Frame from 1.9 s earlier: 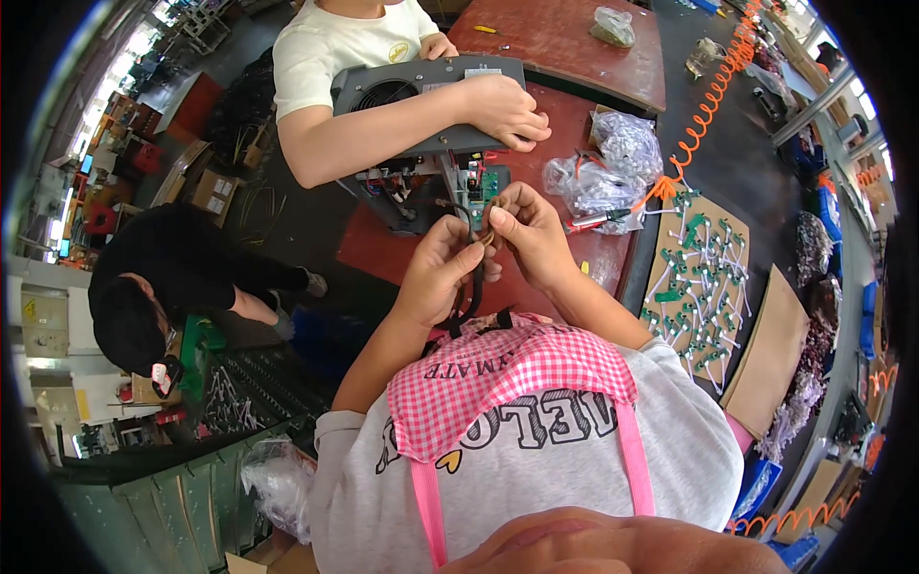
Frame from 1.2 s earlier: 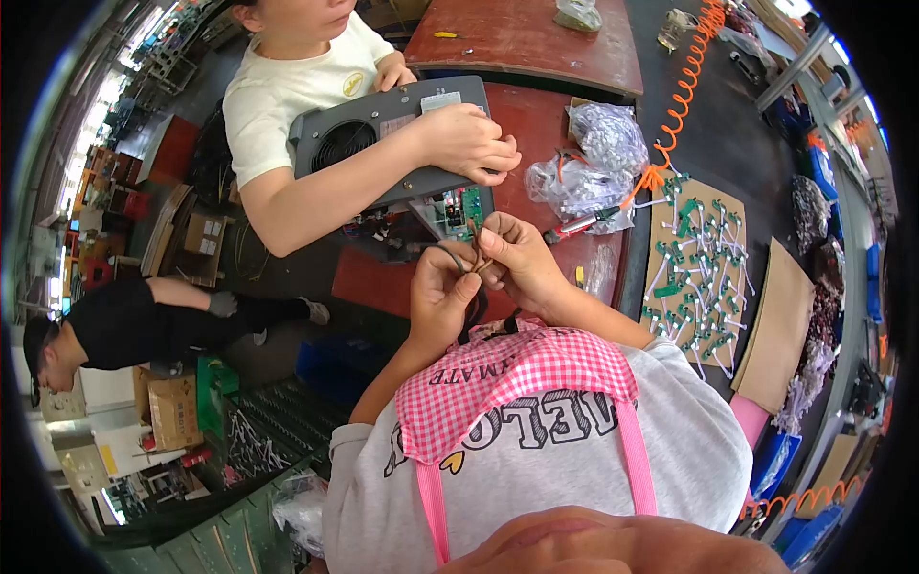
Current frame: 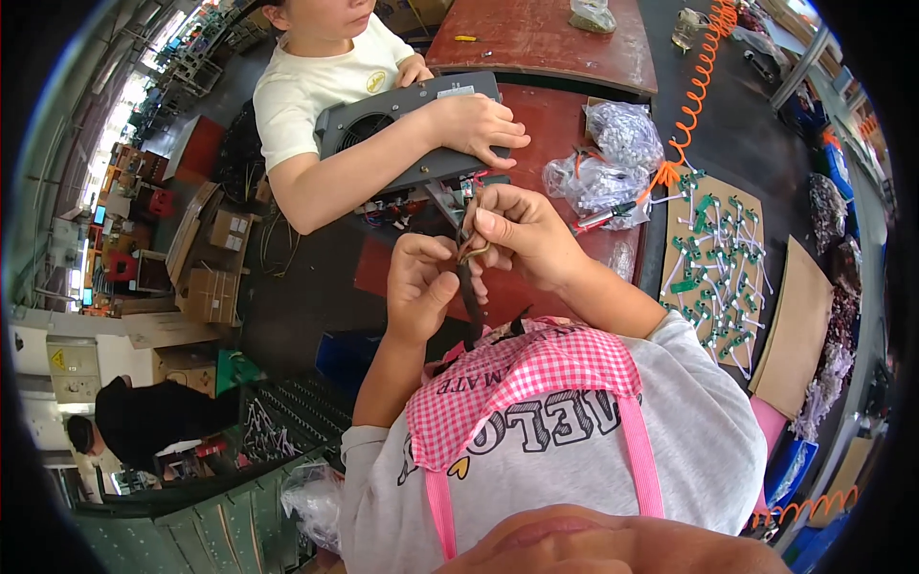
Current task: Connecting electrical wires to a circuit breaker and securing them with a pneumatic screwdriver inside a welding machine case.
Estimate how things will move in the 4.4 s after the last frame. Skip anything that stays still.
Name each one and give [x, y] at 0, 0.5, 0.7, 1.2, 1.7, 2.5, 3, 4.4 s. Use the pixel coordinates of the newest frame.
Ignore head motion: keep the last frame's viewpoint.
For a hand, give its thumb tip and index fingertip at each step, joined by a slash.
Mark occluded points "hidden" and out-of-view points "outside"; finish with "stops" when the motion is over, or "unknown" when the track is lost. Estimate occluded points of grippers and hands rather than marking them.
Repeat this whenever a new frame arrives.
black power cable with stripped wire ends: [465, 265] [478, 232] [474, 230] [465, 215] [443, 195] [435, 136] [435, 126] [432, 122]
left hand: [454, 278]/[442, 245] [467, 242]/[481, 225] [476, 236]/[463, 206] [462, 224]/[462, 206] [460, 207]/[460, 195] [457, 119]/[450, 113] [452, 112]/[442, 111] [446, 105]/[436, 112]
right hand: [477, 219]/[479, 233] [496, 209]/[497, 210] [493, 210]/[492, 213] [485, 187]/[483, 195] [465, 177]/[458, 172] [551, 142]/[547, 129] [589, 251]/[593, 252] [499, 126]/[503, 114]

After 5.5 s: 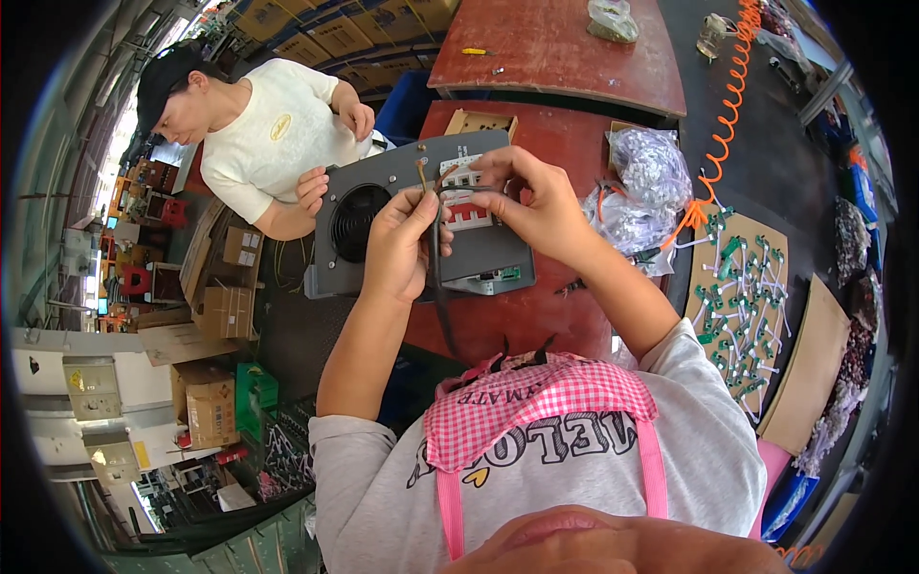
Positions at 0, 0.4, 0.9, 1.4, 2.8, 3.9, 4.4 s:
black power cable with stripped wire ends: [432, 208] [428, 204] [437, 193] [435, 199] [439, 198] [451, 204] [455, 207]
red pneumatic screwdriver: [620, 265] [620, 265] [620, 265] [620, 265] [620, 265] [617, 283] [657, 190]
left hand: [432, 194]/[439, 199] [442, 189]/[445, 188] [462, 192]/[450, 185] [458, 198]/[450, 191] [462, 197]/[446, 197] [468, 206]/[454, 202] [469, 207]/[453, 206]
right hand: [478, 198]/[482, 175] [479, 198]/[484, 185] [556, 223]/[553, 215] [569, 245]/[565, 242] [572, 245]/[567, 242] [614, 269]/[617, 279] [685, 174]/[644, 159]

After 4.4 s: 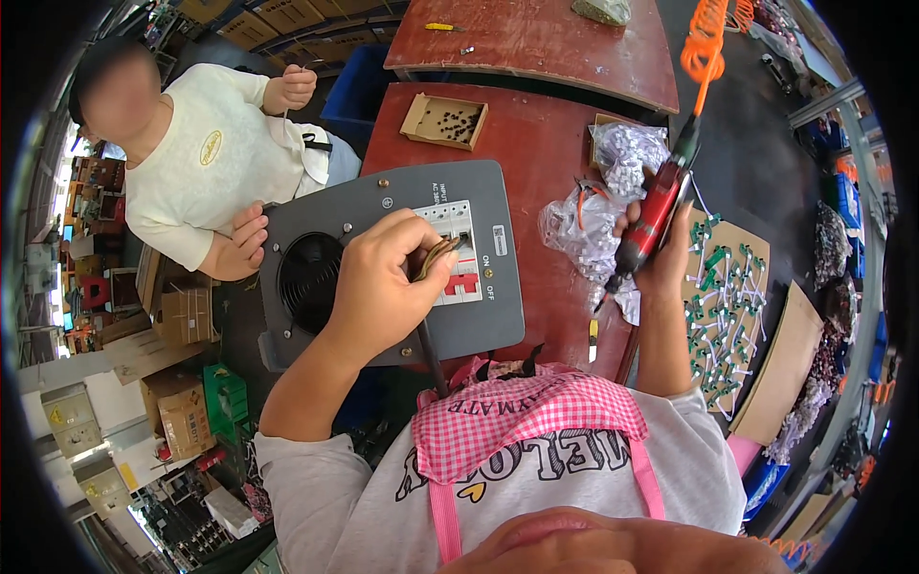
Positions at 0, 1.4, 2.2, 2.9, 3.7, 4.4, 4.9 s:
black power cable with stripped wire ends: [428, 260] [426, 266] [428, 260] [432, 253] [420, 244] [422, 234] [425, 247]
red pneumatic screwdriver: [655, 211] [407, 66] [424, 46] [439, 50] [442, 52] [496, 87] [446, 76]
left hand: [446, 257]/[425, 259] [448, 262]/[429, 261] [451, 261]/[430, 258] [452, 255]/[431, 251] [442, 245]/[425, 241] [448, 235]/[435, 221] [446, 249]/[429, 239]
right hand: [692, 202]/[645, 175] outside/[357, 30] outside outside [486, 2]/outside outside outside

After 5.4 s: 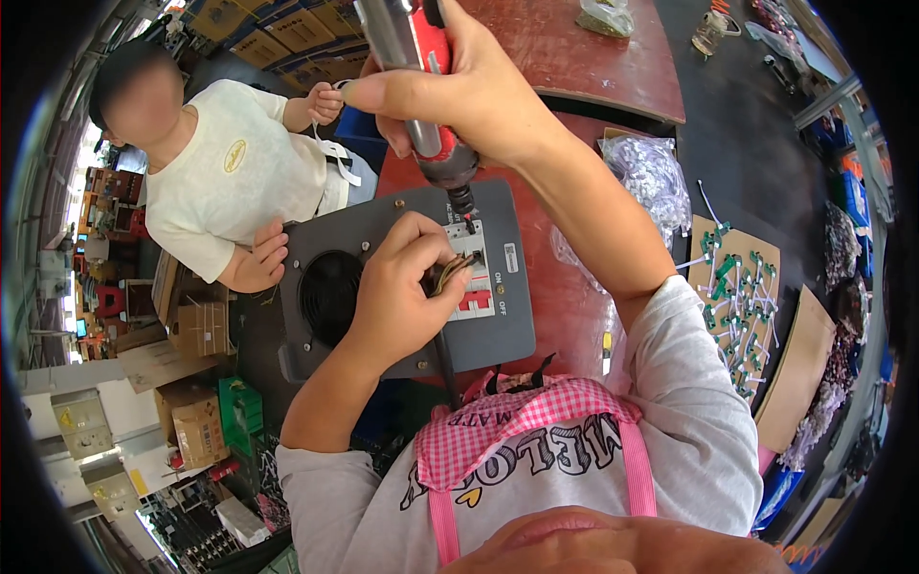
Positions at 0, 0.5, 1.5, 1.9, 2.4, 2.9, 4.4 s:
red pneumatic screwdriver: [419, 79] [451, 84] [450, 100] [446, 97] [435, 94] [429, 85] [433, 98]
left hand: [460, 274]/[444, 270] [461, 283]/[446, 277] [461, 282]/[446, 277] [459, 282]/[446, 278] [462, 266]/[444, 262] [457, 255]/[441, 252] [461, 268]/[447, 262]
right hand: [344, 104]/[357, 29] [391, 80]/outside [387, 63]/[364, 50] [393, 44]/[374, 28] outside/[381, 26] [461, 20]/[422, 7] [380, 83]/[363, 64]

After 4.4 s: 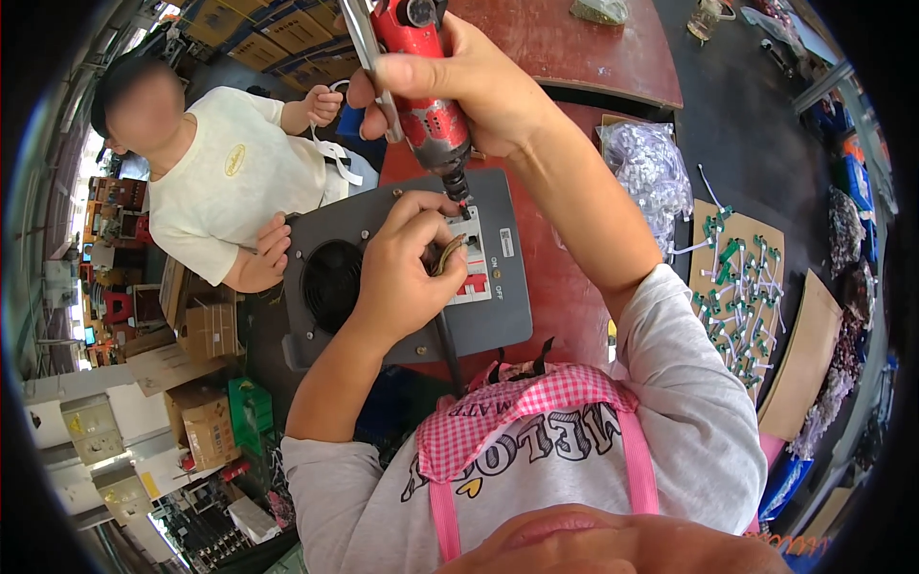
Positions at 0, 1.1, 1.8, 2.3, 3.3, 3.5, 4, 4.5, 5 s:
black power cable with stripped wire ends: [442, 257] [443, 260] [446, 269] [442, 272] [444, 261] [443, 252] [443, 268] [435, 294] [435, 294]
red pneumatic screwdriver: [419, 86] [410, 86] [438, 72] [426, 90] [504, 55] [548, 57] [563, 65] [571, 75] [584, 101]
left hand: [459, 254]/[444, 248] [456, 256]/[442, 251] [459, 268]/[442, 262] [458, 267]/[441, 263] [462, 258]/[444, 248] [472, 257]/[448, 237] [493, 256]/[463, 214] [483, 240]/[461, 228] [483, 251]/[455, 241]
right hand: [366, 74]/[353, 58] [351, 65]/[345, 88] [413, 4]/[383, 52] [394, 23]/[375, 70] outside outside outside outside [661, 10]/[558, 9]

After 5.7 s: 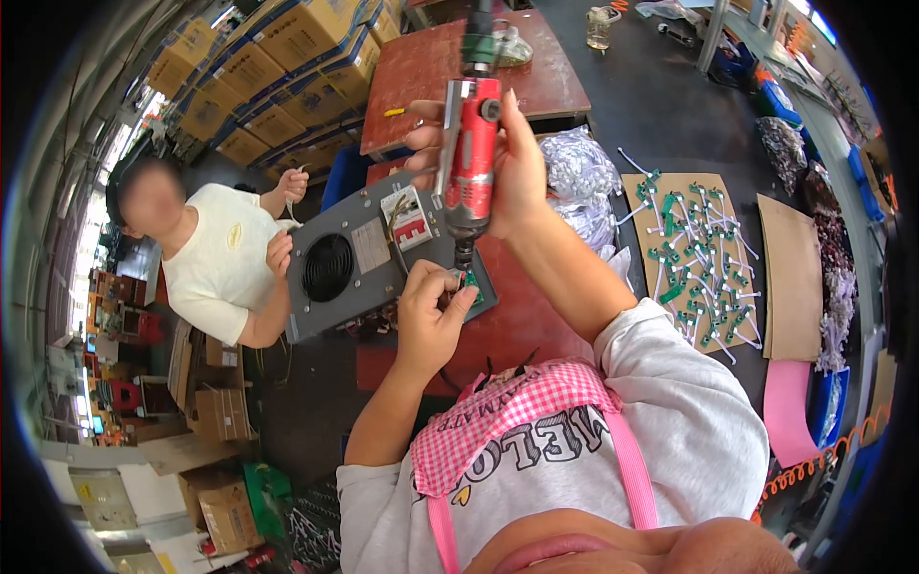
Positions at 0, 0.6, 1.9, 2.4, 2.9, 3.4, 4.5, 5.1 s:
black power cable with stripped wire ends: [393, 225] [393, 225] [406, 241] [409, 238] [407, 236] hidden hidden [407, 233]
red pneumatic screwdriver: [472, 151] [549, 176] [415, 96] [400, 105] [377, 117] stops
left hand: [473, 289]/[455, 291] [476, 296]/[454, 297] [422, 242]/[414, 228] stops
right hand: [515, 91]/[418, 105] [631, 117]/[492, 87] [452, 17]/[378, 63] [422, 25]/[362, 88] [362, 62]/[340, 116] [360, 68]/[340, 116] [381, 45]/[343, 107] [375, 50]/[340, 112]

